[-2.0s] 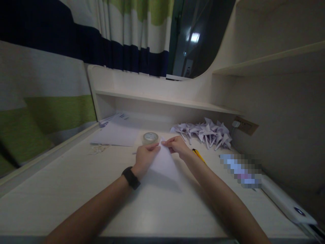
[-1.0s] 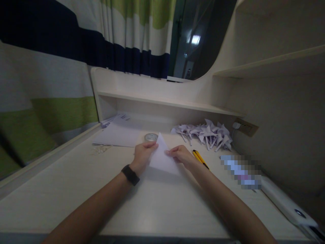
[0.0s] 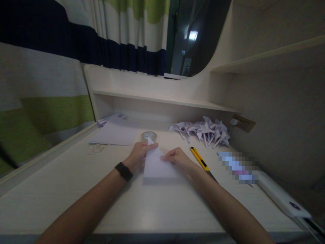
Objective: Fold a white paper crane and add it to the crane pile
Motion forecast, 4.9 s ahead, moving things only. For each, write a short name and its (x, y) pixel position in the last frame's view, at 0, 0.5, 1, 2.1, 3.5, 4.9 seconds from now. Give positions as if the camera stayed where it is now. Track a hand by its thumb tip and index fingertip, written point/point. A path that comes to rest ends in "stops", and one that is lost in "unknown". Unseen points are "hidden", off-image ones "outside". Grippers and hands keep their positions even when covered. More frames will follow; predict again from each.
white paper square: (156, 165) (156, 163) (154, 161) (149, 160) (146, 159) (152, 161)
left hand: (159, 145)/(156, 149) (159, 147)/(156, 150) (157, 147)/(153, 147) (153, 147)/(150, 148) (149, 146)/(148, 145) (156, 147)/(152, 147)
right hand: (160, 158)/(164, 162) (161, 158)/(165, 162) (163, 159)/(164, 161) (161, 165)/(164, 166) (164, 170)/(166, 170) (164, 160)/(164, 160)

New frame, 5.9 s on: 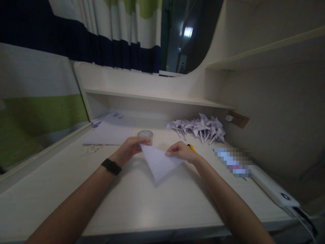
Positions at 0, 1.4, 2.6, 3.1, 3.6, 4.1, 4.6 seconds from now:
white paper square: (159, 163) (173, 173) (153, 168) (158, 149) (162, 146) (159, 141) (157, 144)
left hand: (148, 141)/(151, 144) (147, 167)/(145, 171) (154, 155)/(147, 160) (152, 141)/(152, 145) (164, 158)/(160, 140) (163, 151)/(161, 142) (152, 138)/(158, 139)
right hand: (165, 156)/(166, 157) (176, 162)/(177, 164) (177, 158)/(176, 161) (162, 148)/(163, 151) (165, 141)/(165, 147) (166, 141)/(163, 146) (167, 147)/(165, 144)

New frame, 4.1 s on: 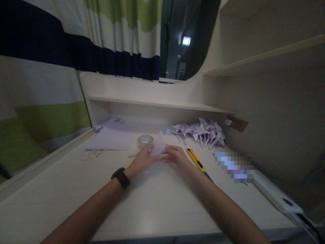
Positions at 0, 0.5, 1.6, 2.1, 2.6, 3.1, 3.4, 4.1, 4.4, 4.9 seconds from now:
white paper square: (159, 146) (157, 149) (159, 154) (165, 166) (164, 179) (159, 190) (159, 192) (172, 175) (164, 183) (153, 163)
left hand: (163, 156)/(161, 146) (153, 143)/(158, 143) (144, 152)/(147, 148) (154, 155)/(154, 157) (156, 162)/(153, 165) (156, 176)/(155, 180) (158, 176)/(157, 181) (150, 156)/(149, 162) (162, 169)/(158, 176) (150, 155)/(145, 161)
right hand: (166, 146)/(163, 151) (166, 152)/(165, 149) (173, 153)/(170, 149) (170, 157)/(170, 158) (168, 168)/(167, 168) (163, 176)/(161, 176) (163, 178)/(163, 180) (174, 166)/(174, 166) (166, 170)/(166, 173) (176, 157)/(176, 159)

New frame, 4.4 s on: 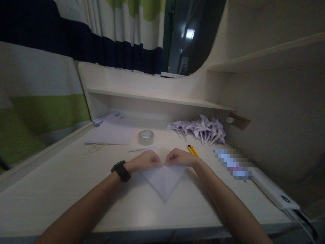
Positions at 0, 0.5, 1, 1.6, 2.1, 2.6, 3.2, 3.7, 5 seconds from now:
white paper square: (164, 178) (154, 158) (161, 150) (161, 148) (156, 148) (156, 147) (156, 147) (160, 152) (166, 162)
left hand: (162, 165)/(158, 171) (151, 150)/(145, 156) unknown
right hand: (167, 166)/(167, 168) (177, 153)/(176, 154) (164, 151)/(163, 151) (164, 150)/(163, 150) (165, 149)/(165, 150) (164, 149)/(165, 149) (169, 144)/(169, 145) (188, 146)/(190, 142) (183, 167)/(180, 162)

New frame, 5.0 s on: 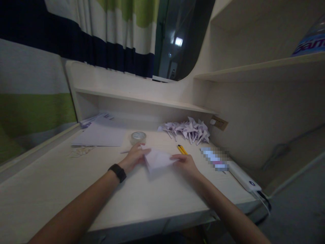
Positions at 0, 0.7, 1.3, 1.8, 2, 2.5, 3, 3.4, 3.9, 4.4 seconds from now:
white paper square: (159, 160) (159, 159) (154, 170) (155, 171) (158, 174) (162, 176) (154, 183) (154, 181) (154, 176) (153, 169)
yellow utility knife: (183, 151) (183, 151) (183, 151) (188, 155) (192, 155) (202, 155) (193, 151) (188, 149) (188, 148) (185, 151)
left hand: (150, 148)/(147, 144) (148, 148)/(145, 147) (157, 161)/(151, 164) (153, 162)/(152, 159) (158, 169)/(160, 169) (157, 173)/(165, 164) (151, 174)/(165, 167) (153, 169)/(158, 168) (151, 160)/(152, 163) (147, 156)/(149, 157)
right hand: (174, 164)/(171, 159) (172, 157)/(171, 156) (176, 146)/(177, 144) (179, 150)/(177, 146) (181, 149)/(179, 148) (188, 148)/(188, 152) (188, 152)/(187, 151) (187, 154)/(186, 152) (187, 150)/(187, 150) (183, 151)/(184, 156)

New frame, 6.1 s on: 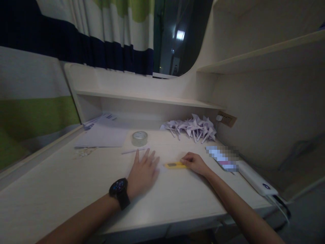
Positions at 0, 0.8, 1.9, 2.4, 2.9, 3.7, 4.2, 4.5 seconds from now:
yellow utility knife: (177, 165) (172, 163) (172, 167) (171, 169) (170, 170) stops
left hand: (158, 170)/(161, 159) (158, 170)/(162, 161) (158, 173)/(161, 165) (159, 174)/(159, 166) (159, 166)/(157, 165) (156, 177)/(164, 169) (155, 173)/(161, 165) (157, 176)/(161, 165)
right hand: (181, 160)/(181, 162) (172, 165)/(167, 163) (173, 170)/(170, 167) (172, 172)/(169, 170) (171, 174)/(168, 171) (171, 173)/(168, 172) (170, 174)/(168, 173) (169, 174)/(168, 174)

